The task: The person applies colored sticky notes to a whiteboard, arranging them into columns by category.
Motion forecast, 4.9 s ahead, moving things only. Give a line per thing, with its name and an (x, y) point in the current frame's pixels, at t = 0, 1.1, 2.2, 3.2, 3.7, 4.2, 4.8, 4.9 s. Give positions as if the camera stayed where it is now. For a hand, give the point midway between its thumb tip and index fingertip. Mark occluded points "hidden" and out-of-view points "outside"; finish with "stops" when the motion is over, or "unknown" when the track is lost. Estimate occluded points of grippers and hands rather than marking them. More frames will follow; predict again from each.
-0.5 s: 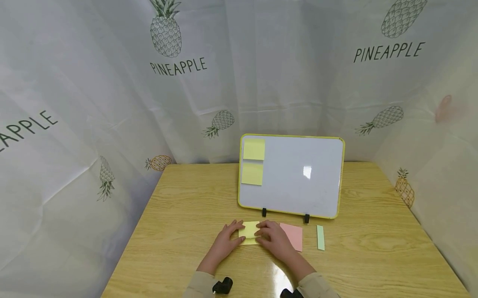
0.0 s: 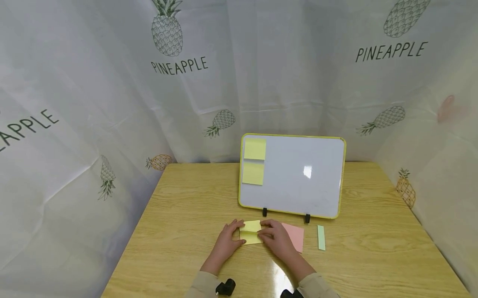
yellow sticky note: (251, 228) (252, 225) (253, 221) (258, 209) (256, 205) (253, 201) (251, 196) (251, 197)
left hand: (246, 236) (249, 241) (250, 240) (248, 234) (245, 217) (239, 210) stops
right hand: (259, 238) (261, 232) (264, 225) (268, 219) (264, 214) (261, 207) (258, 204) (259, 204)

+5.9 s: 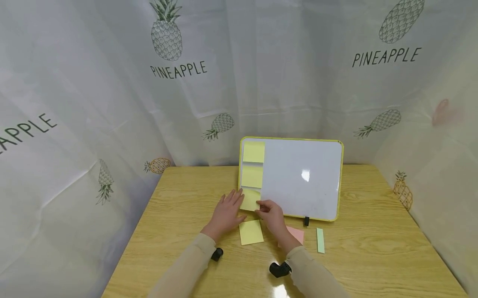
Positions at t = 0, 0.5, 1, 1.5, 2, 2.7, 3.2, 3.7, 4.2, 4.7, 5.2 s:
pink sticky note pad: (295, 236) (295, 236) (295, 236) (295, 236) (295, 236) (295, 236) (295, 236) (294, 247) (287, 246) (280, 244) (280, 243)
left hand: (246, 208) (245, 210) (243, 212) (242, 212) (242, 212) (255, 214) (269, 230) (269, 242) (268, 245) (270, 247) (271, 248)

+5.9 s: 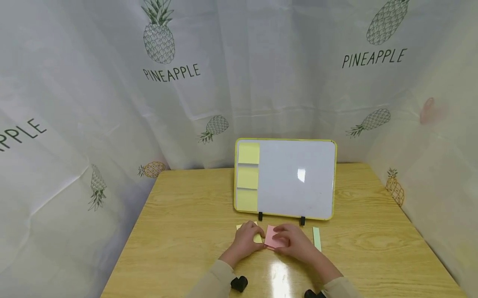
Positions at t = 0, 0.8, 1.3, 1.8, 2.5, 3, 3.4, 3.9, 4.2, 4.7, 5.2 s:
pink sticky note: (275, 235) (277, 233) (278, 230) (278, 228) (279, 225) (279, 222) (281, 218) (283, 216) (284, 214) (284, 209) (284, 203)
left hand: (267, 247) (267, 247) (269, 244) (270, 243) (270, 242) (269, 242) (269, 242) (269, 242) (269, 243) (270, 241) (268, 235)
right hand: (276, 249) (286, 244) (288, 237) (289, 234) (291, 231) (291, 230) (293, 227) (295, 224) (296, 221) (297, 217) (296, 211)

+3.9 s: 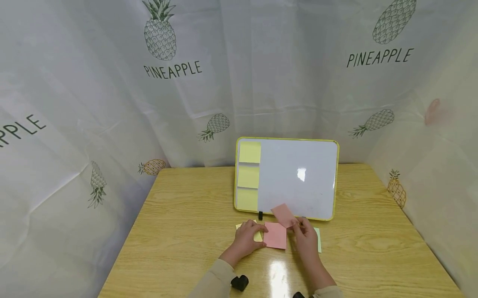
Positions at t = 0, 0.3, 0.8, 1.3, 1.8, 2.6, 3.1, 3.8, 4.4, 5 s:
pink sticky note: (284, 216) (284, 215) (285, 209) (285, 203) (282, 189) (279, 160) (276, 155) stops
left hand: (269, 242) (269, 243) (270, 241) (268, 235) (263, 212) (263, 172) (264, 160) (268, 159) unknown
right hand: (295, 224) (297, 221) (298, 218) (297, 211) (292, 196) (290, 165) (286, 160) stops

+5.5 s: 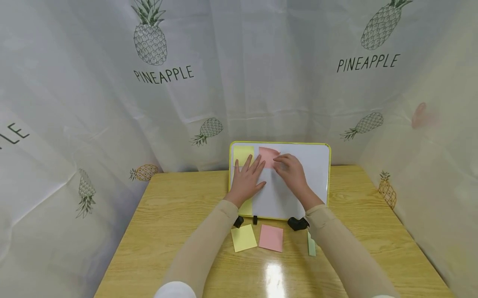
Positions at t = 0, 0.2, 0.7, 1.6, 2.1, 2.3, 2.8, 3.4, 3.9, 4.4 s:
right hand: (276, 164) (274, 163) (272, 163) (271, 166) (268, 169) (270, 169) (272, 171) (276, 189) (279, 210) (275, 231)

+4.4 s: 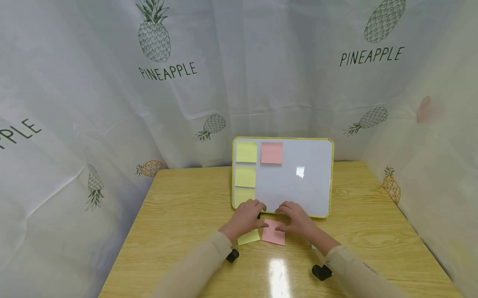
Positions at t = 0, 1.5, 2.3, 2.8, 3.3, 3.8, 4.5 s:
left hand: (268, 222) (270, 241) (270, 240) (270, 239) (271, 238) (269, 237) (267, 235)
right hand: (277, 225) (275, 243) (276, 240) (278, 242) (280, 242) (282, 238) (284, 233)

